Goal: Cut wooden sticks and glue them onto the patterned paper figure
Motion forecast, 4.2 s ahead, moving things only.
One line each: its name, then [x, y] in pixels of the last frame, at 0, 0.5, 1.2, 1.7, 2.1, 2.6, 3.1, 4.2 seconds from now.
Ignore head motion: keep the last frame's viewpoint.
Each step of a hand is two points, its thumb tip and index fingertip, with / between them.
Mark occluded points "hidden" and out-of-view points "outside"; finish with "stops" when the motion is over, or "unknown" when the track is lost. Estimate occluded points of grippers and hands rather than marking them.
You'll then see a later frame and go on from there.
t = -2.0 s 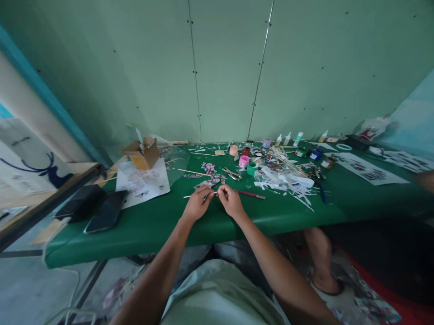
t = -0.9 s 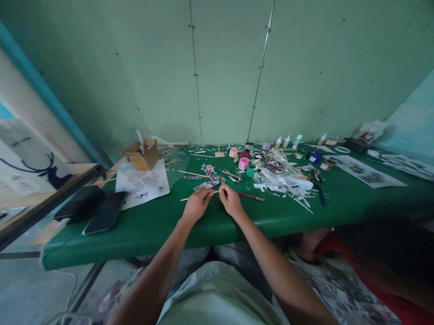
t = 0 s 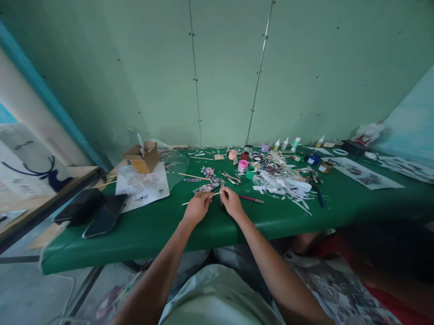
right hand: [220, 191]/[221, 197] [220, 192]/[221, 197] [219, 192]/[220, 198] [219, 192]/[219, 198] [218, 194]/[217, 199] [217, 194]/[216, 199] [218, 194]/[217, 198] [254, 200]/[250, 196]

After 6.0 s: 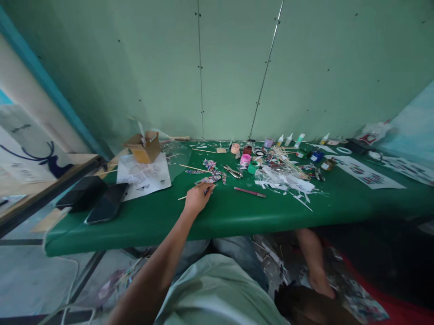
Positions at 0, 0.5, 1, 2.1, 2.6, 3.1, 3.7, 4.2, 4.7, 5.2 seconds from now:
thin wooden stick: [197, 192] [197, 191] [197, 192] [215, 189] [212, 188] [208, 197] [208, 197] [208, 198] [202, 198] [202, 196]
blue-handled cutting pliers: hidden hidden [269, 218] [234, 190] [242, 189] [244, 195] [244, 195] [245, 197] [245, 198] [239, 197]
left hand: [212, 188]/[214, 186] [212, 187]/[215, 185] [213, 187]/[215, 185] [228, 184]/[221, 194] [222, 182]/[225, 183] [226, 192]/[229, 189] [226, 193]/[228, 191] [226, 193]/[229, 193] [226, 191]/[229, 189] [223, 188]/[226, 188]

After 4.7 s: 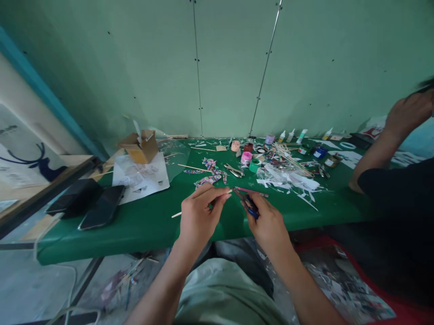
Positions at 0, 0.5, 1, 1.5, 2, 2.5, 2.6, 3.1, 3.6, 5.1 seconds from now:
thin wooden stick: [201, 203] [201, 199] [205, 185] [203, 189] [202, 194] [207, 197] [206, 197] [207, 197] [205, 196] [210, 195]
blue-handled cutting pliers: [249, 204] [241, 201] [233, 184] [231, 188] [234, 190] [239, 194] stops
left hand: [227, 195]/[230, 192] [224, 190]/[227, 189] [220, 177]/[222, 180] [219, 182]/[222, 178] [216, 184]/[218, 181] [220, 188]/[224, 185] [220, 189]/[224, 185] [222, 189]/[225, 187] [222, 187]/[224, 181] [223, 186]/[226, 194]
right hand: [246, 205]/[243, 197] [240, 204]/[238, 200] [234, 188]/[234, 185] [232, 192]/[232, 192] [232, 193]/[236, 188] [236, 198]/[236, 188] [236, 198]/[236, 189] [241, 199]/[237, 189] stops

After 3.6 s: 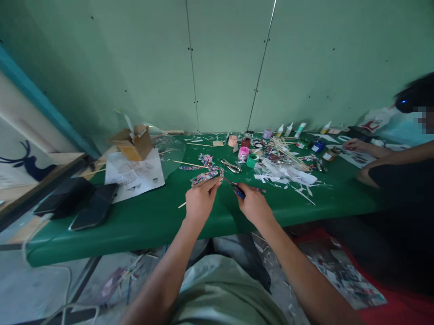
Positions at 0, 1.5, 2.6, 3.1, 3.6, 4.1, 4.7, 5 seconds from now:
thin wooden stick: [201, 193] [206, 192] [206, 194] [206, 195] [207, 194] [217, 191] [212, 200] [214, 193]
left hand: [218, 184]/[221, 178] [219, 183]/[222, 191] [224, 183]/[225, 185] [222, 183]/[224, 181] [224, 183]/[226, 187] [227, 180]/[230, 190] [226, 182]/[231, 193] [224, 189]/[224, 195]
right hand: [238, 195]/[235, 188] [239, 197]/[236, 186] [243, 194]/[240, 187] [241, 194]/[240, 189] [245, 195]/[242, 190] [250, 192]/[246, 188] [248, 192]/[246, 188] [247, 199]/[243, 191]

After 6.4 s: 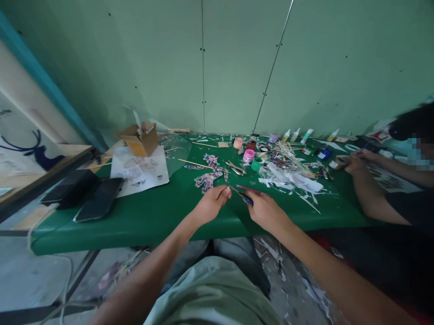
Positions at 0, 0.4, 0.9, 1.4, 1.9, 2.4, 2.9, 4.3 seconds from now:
thin wooden stick: [220, 195] [216, 203] [213, 202] [212, 203] [215, 206] [211, 206] [208, 211] hidden
blue-handled cutting pliers: [245, 197] [252, 194] [249, 197] [247, 198] [248, 196] [247, 194] [246, 201] [232, 193]
left hand: [230, 190]/[228, 201] [232, 187]/[237, 200] [230, 189]/[230, 193] [230, 190]/[231, 195] [230, 186]/[228, 198] [227, 185]/[230, 200] [226, 193]/[227, 198] [205, 159]/[207, 157]
right hand: [248, 203]/[244, 197] [255, 198]/[250, 192] [251, 201]/[247, 195] [251, 204]/[246, 196] [253, 202]/[246, 193] [252, 200]/[245, 192] [250, 206]/[246, 200] [229, 198]/[237, 186]

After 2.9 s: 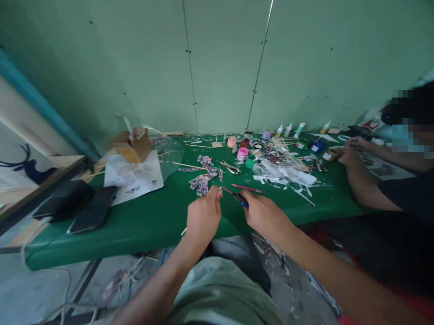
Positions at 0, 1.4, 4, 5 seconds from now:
thin wooden stick: [201, 212] hidden [177, 173] [177, 173]
blue-handled cutting pliers: [239, 199] [227, 191] [226, 188] [226, 188]
left hand: [218, 193]/[220, 197] [196, 160]/[199, 158] [203, 168]/[203, 171] [203, 169]/[203, 172]
right hand: [244, 204]/[239, 198] [224, 196]/[231, 184] [270, 154]/[268, 156] [265, 162]/[262, 161]

